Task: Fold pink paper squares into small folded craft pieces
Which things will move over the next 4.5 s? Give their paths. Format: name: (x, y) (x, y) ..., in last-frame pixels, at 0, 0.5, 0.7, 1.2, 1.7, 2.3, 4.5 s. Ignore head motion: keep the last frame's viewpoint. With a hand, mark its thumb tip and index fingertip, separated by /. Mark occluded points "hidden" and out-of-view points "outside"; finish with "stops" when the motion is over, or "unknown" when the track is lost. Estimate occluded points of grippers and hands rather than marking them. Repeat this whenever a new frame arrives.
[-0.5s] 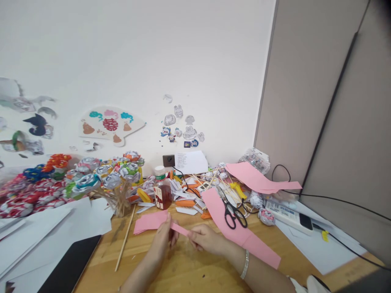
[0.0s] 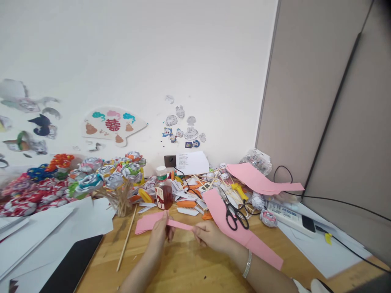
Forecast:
narrow folded pink paper strip: (180, 225) (182, 227) (182, 228) (182, 229) (182, 228) (185, 220) (188, 221)
left hand: (167, 210)/(172, 234) (170, 210)/(174, 234) (169, 211)/(175, 234) (172, 211)/(177, 234) (175, 211)/(174, 232) (176, 213)/(171, 224) (156, 210)/(159, 206)
right hand: (193, 227)/(198, 242) (193, 227)/(197, 241) (193, 230)/(198, 242) (191, 232)/(196, 243) (192, 231)/(197, 242) (196, 220)/(198, 229) (195, 224)/(189, 219)

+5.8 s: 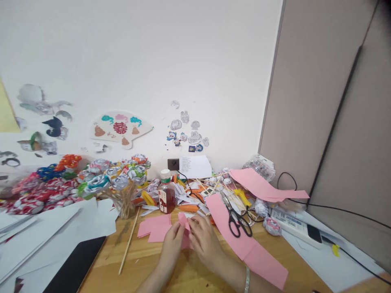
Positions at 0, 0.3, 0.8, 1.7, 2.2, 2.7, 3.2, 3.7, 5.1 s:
creased pink paper square: (185, 230) (192, 247) (194, 244) (196, 240) (196, 240) (195, 240) (194, 242) (196, 233) (195, 228)
left hand: (187, 222)/(187, 230) (198, 232)/(202, 233) (201, 233)/(200, 240) (202, 235)/(200, 245) (202, 234)/(200, 246) (201, 234)/(199, 249) (203, 242)/(199, 247) (202, 247)/(198, 248) (199, 239)/(195, 246)
right hand: (192, 235)/(186, 221) (193, 228)/(193, 231) (198, 223)/(197, 231) (199, 221)/(201, 230) (198, 222)/(201, 230) (197, 222)/(199, 229) (194, 231)/(195, 234) (198, 224)/(201, 228) (194, 233)/(195, 236)

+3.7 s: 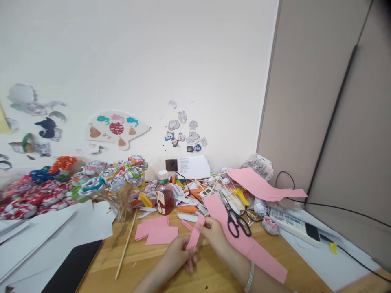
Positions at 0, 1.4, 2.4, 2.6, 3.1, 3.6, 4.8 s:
creased pink paper square: (195, 234) (194, 229) (193, 226) (195, 230) (195, 239) (196, 251) (194, 253)
left hand: (201, 248)/(197, 249) (198, 240)/(194, 247) (194, 239)/(191, 245) (192, 243)/(190, 250) (200, 238)/(198, 251) (194, 232)/(195, 247) (189, 226)/(187, 238)
right hand: (197, 225)/(199, 229) (193, 234)/(194, 237) (208, 209)/(205, 220) (201, 217)/(201, 226) (193, 230)/(190, 231) (197, 235)/(189, 240) (193, 236)/(186, 225)

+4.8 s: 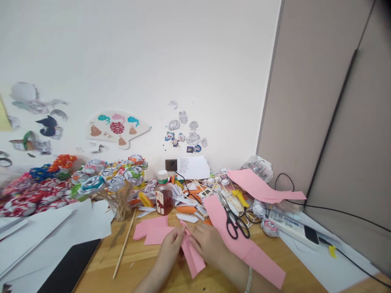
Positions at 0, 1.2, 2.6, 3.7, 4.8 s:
left hand: (187, 227)/(185, 239) (189, 229)/(191, 232) (189, 229)/(188, 236) stops
right hand: (191, 236)/(184, 226) (192, 231)/(193, 237) stops

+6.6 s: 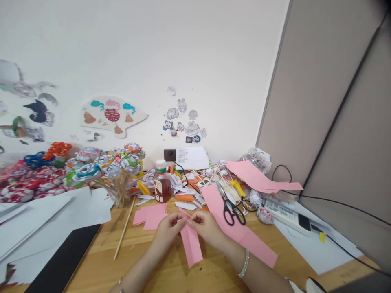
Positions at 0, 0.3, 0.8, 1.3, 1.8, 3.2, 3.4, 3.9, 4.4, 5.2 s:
creased pink paper square: (192, 244) (192, 244) (194, 240) (195, 240) (193, 236) (188, 206) (188, 205) (189, 207) stops
left hand: (187, 219)/(187, 224) (187, 219)/(188, 225) (186, 218)/(186, 224) (186, 223)/(186, 232) (187, 225)/(188, 233) (188, 217)/(185, 228) (188, 217)/(185, 228) (191, 220)/(186, 231) stops
right hand: (189, 221)/(189, 224) (189, 222)/(190, 225) (190, 220)/(189, 224) (189, 223)/(190, 225) (189, 222)/(189, 224) (190, 218)/(188, 219) (190, 217)/(189, 219) (192, 220)/(188, 215) (193, 218)/(189, 214) (192, 220)/(189, 212)

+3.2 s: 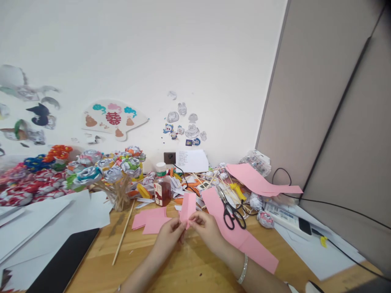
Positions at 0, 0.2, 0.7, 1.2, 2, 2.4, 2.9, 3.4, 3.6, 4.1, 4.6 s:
creased pink paper square: (188, 209) (188, 209) (189, 210) (190, 210) (190, 212) (190, 210) (190, 210) (188, 212) (188, 214) (184, 229) (186, 238)
right hand: (189, 222)/(188, 223) (190, 221)/(189, 222) (192, 224)/(188, 219) (193, 222)/(189, 218) (192, 224)/(189, 216) (193, 222)/(191, 213) (191, 221)/(188, 216) (193, 221)/(188, 216) (194, 221)/(189, 214) (194, 217)/(190, 209) (191, 217)/(187, 218)

